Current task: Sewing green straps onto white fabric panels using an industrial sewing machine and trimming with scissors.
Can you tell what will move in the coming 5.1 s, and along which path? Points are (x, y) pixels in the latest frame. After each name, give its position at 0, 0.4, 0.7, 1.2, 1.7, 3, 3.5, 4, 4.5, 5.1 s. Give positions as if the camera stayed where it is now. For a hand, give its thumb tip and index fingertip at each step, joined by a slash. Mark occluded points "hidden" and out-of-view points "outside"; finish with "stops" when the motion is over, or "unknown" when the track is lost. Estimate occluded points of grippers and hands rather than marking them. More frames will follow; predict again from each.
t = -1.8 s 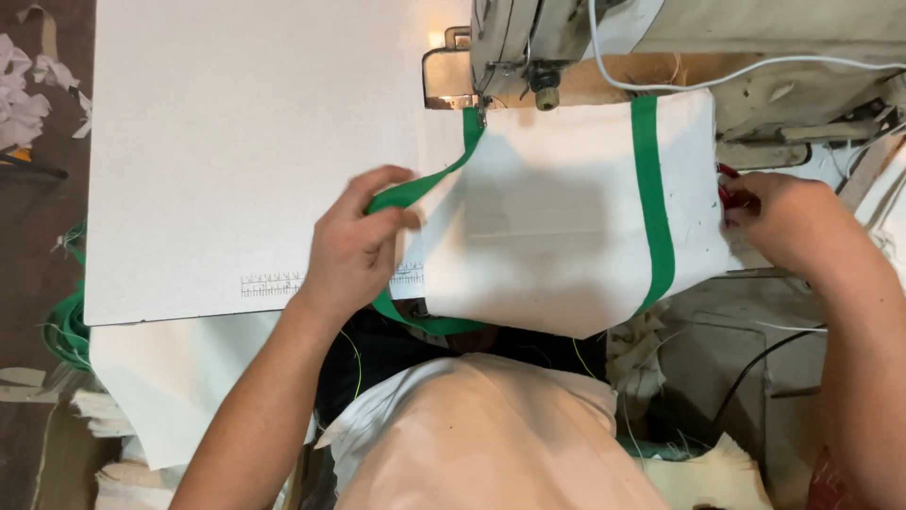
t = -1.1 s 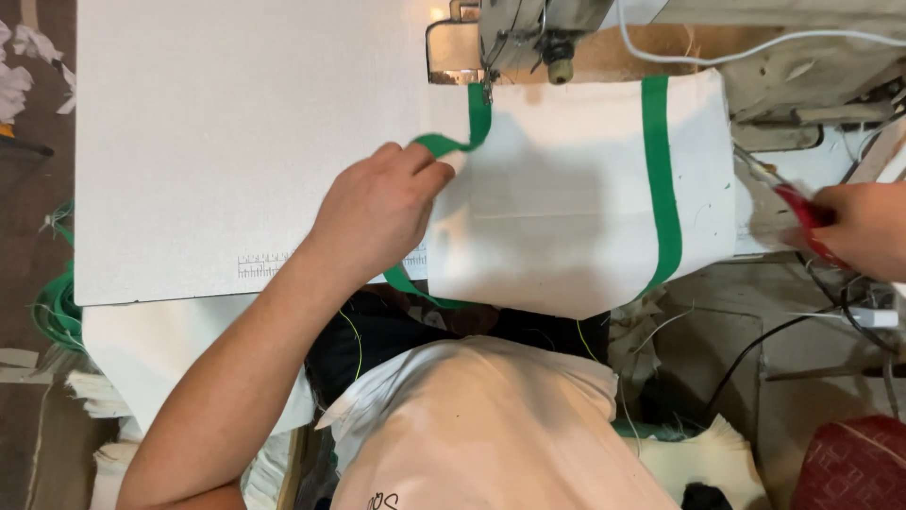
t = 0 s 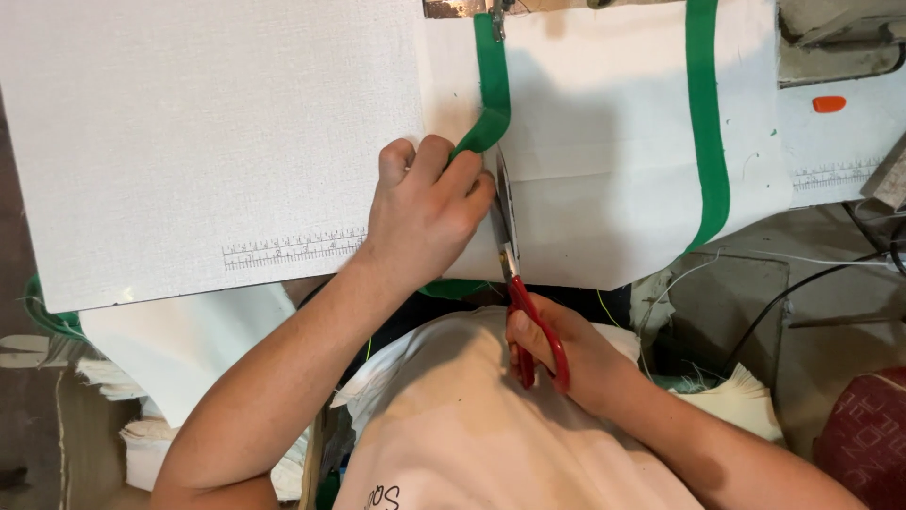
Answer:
red-handled scissors: (515, 283) (510, 276) (514, 268) (511, 245) (511, 228) (815, 127) (821, 115) stops
green strap: (484, 133) (491, 141) (482, 130) (475, 116) (475, 115) (514, 198) (503, 201) (526, 186) (525, 174) (528, 159)
left hand: (474, 162)/(470, 193) (486, 167)/(478, 192) (482, 162)/(472, 194) (469, 168)/(456, 203) (476, 176)/(459, 208) (521, 347)/(536, 341) (491, 359)/(515, 371) (487, 238)/(522, 203) (444, 313)/(406, 313) (383, 84)/(393, 89)
right hand: (509, 317)/(507, 347) (500, 300)/(502, 340) (510, 282)/(504, 325) (506, 259)/(509, 307) (508, 242)/(512, 291) (806, 186)/(841, 140) (538, 342)/(564, 335) (556, 229)/(547, 238) (558, 214)/(521, 220) (554, 208)/(540, 211)

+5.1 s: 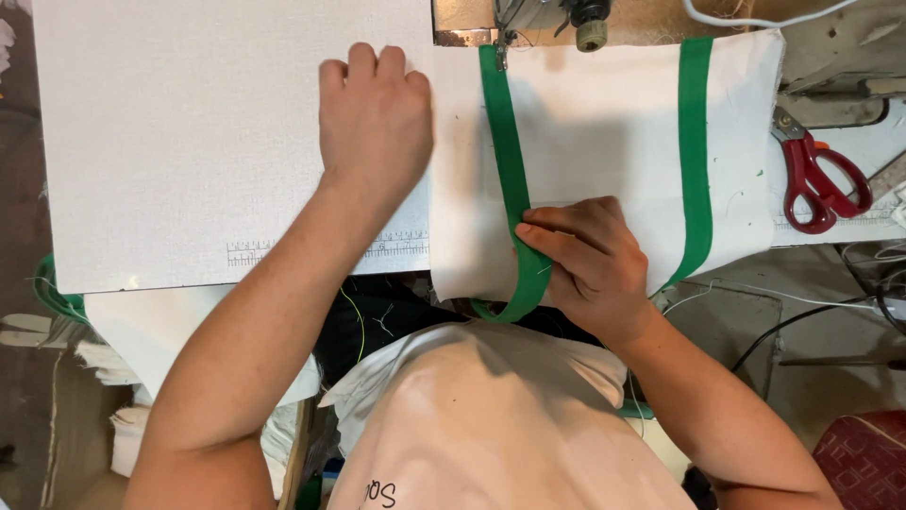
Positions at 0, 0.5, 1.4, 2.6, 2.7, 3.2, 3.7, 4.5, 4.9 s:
white fabric panel: (602, 170) (602, 170) (592, 171) (606, 130) (603, 131) (595, 136) (590, 141) (595, 145) (599, 138)
green strap: (514, 187) (559, 189) (495, 185) (497, 143) (495, 143) (493, 149) (532, 183) (493, 155) (495, 143)
left hand: (388, 106)/(397, 111) (466, 209)/(455, 157) (471, 130)/(484, 128) (495, 140)/(488, 74) (493, 131)/(483, 72) (496, 320)/(463, 307) (533, 384)/(526, 398) (487, 177)/(480, 127) (494, 171)/(481, 118)
right hand: (536, 234)/(522, 236) (555, 207)/(565, 178) (530, 243)/(492, 239) (504, 211)/(505, 156) (503, 204)/(502, 144) (566, 122)/(572, 64) (563, 176)/(528, 171) (517, 225)/(501, 209) (501, 230)/(502, 167)

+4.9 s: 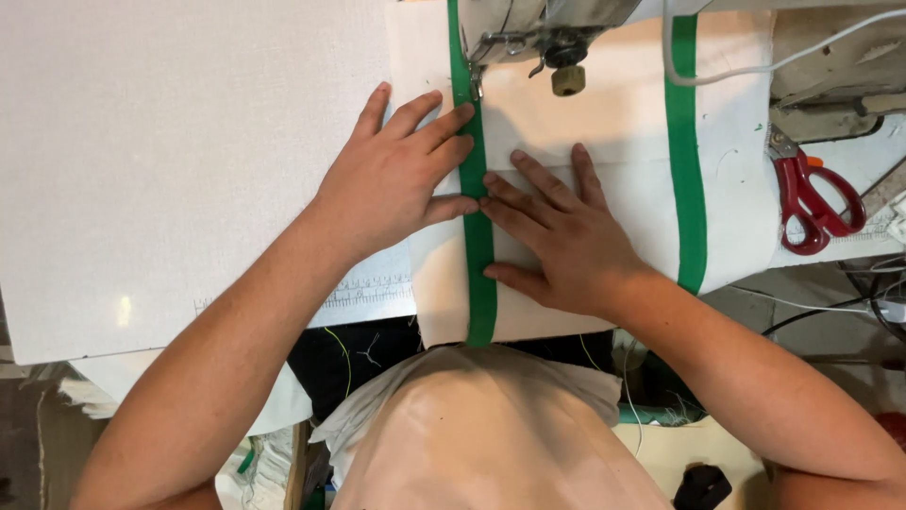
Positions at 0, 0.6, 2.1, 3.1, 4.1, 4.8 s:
white fabric panel: (583, 170) (584, 148) (592, 151) (583, 124) (586, 119) (603, 90)
green strap: (474, 177) (475, 163) (480, 174) (476, 168) (475, 160) (472, 132)
left hand: (475, 205)/(458, 150) (467, 232)/(458, 173) (485, 209)/(465, 141) (473, 265)/(457, 206) (475, 211)/(463, 138) (465, 119)/(458, 54)
right hand: (486, 268)/(483, 203) (554, 244)/(551, 207) (531, 314)/(500, 301) (504, 292)/(495, 268) (484, 281)/(485, 232) (482, 211)/(476, 143)

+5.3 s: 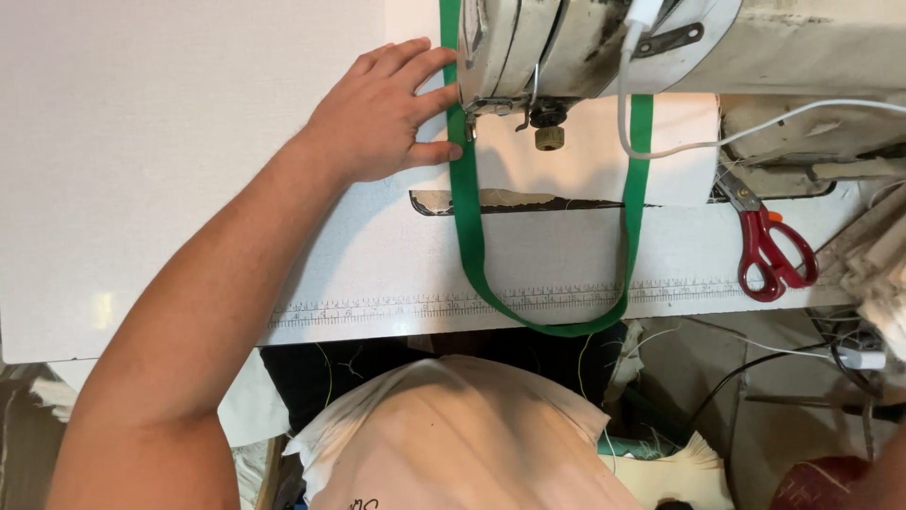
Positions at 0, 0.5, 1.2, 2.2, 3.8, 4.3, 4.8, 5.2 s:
white fabric panel: (573, 149) (569, 146) (425, 70) (326, 95) (328, 77) (324, 220) (357, 252) (358, 242)
green strap: (463, 170) (463, 172) (425, 83) (312, 154) (337, 130) (430, 258) (466, 261) (469, 255)
left hand: (459, 152)/(459, 92) (458, 149)/(455, 88) (377, 17)/outside (438, 181)/(454, 158) (302, 102)/(293, 27) (414, 229)/(411, 188) (469, 232)/(467, 164) (471, 228)/(474, 169)

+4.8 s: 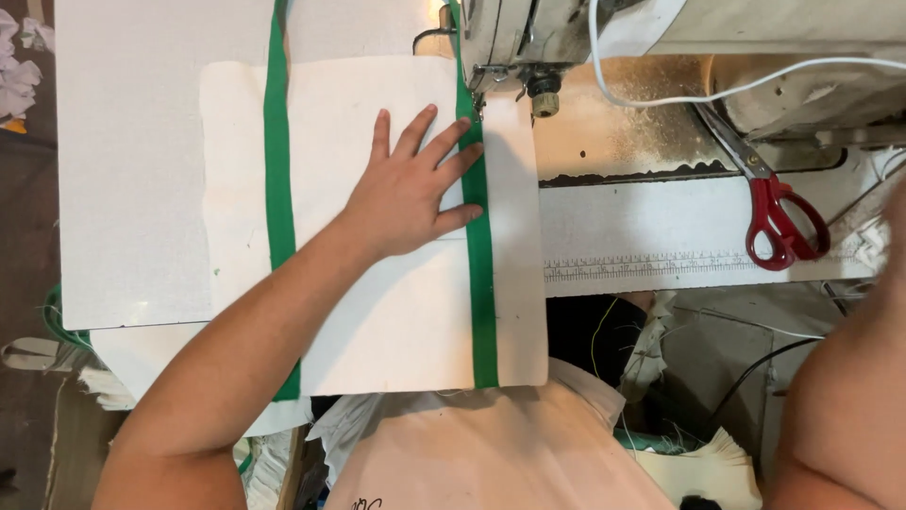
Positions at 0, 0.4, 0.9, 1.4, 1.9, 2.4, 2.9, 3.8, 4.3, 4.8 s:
white fabric panel: (377, 229) (377, 220) (375, 202) (376, 207) (377, 181) (371, 146) (369, 148) (371, 146) (370, 103) (356, 56)
green strap: (478, 238) (482, 232) (478, 214) (480, 225) (480, 202) (476, 161) (476, 153) (476, 148) (471, 107) (460, 47)
left hand: (480, 209)/(478, 146) (482, 206)/(485, 151) (485, 256)/(479, 190) (489, 283)/(482, 207) (482, 271)/(479, 192) (482, 224)/(472, 144) (484, 270)/(474, 180) (481, 261)/(473, 184) (480, 214)/(470, 134) (482, 161)/(468, 85)
right hand: (888, 175)/(895, 141) (813, 157)/(855, 121) (661, 237)/(672, 217) (499, 303)/(496, 267) (498, 286)/(496, 236) (497, 240)/(490, 182) (502, 299)/(490, 270) (502, 301)/(491, 270) (500, 255)/(488, 218) (501, 199)/(487, 165)

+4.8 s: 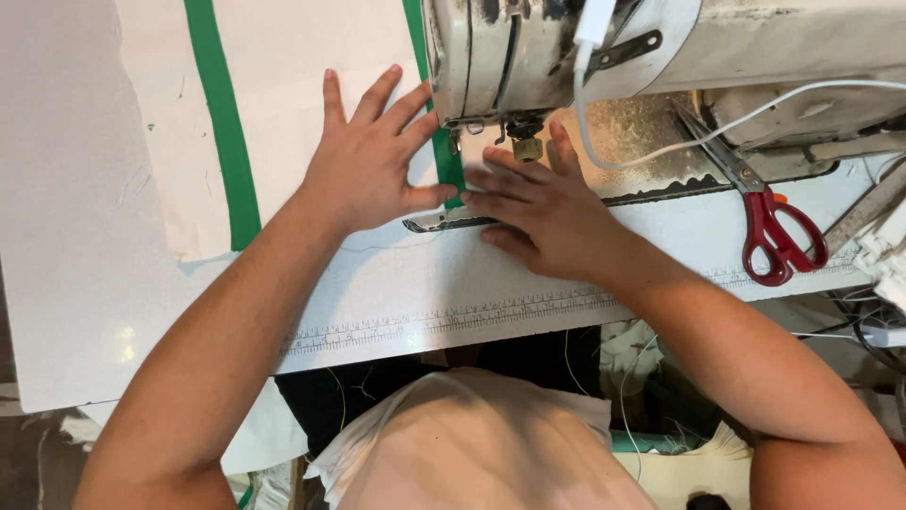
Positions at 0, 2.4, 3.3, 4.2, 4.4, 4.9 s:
red-handled scissors: (759, 207) (759, 207) (752, 187) (434, 327) (394, 302) (571, 287)
white fabric panel: (311, 96) (145, 234) (214, 327) (230, 324) (225, 323) (96, 298)
green strap: (425, 78) (160, 327) (138, 320) (185, 338) (186, 338) (11, 241)
left hand: (459, 196)/(438, 114) (247, 125)/(141, 73) (324, 238)/(301, 175) (352, 265)/(274, 190) (353, 264)/(274, 191) (215, 194)/(152, 106)
right hand: (481, 236)/(464, 201) (774, 174)/(792, 186) (765, 207)/(803, 204) (452, 358)/(489, 364) (404, 335)/(457, 335) (576, 323)/(601, 320)

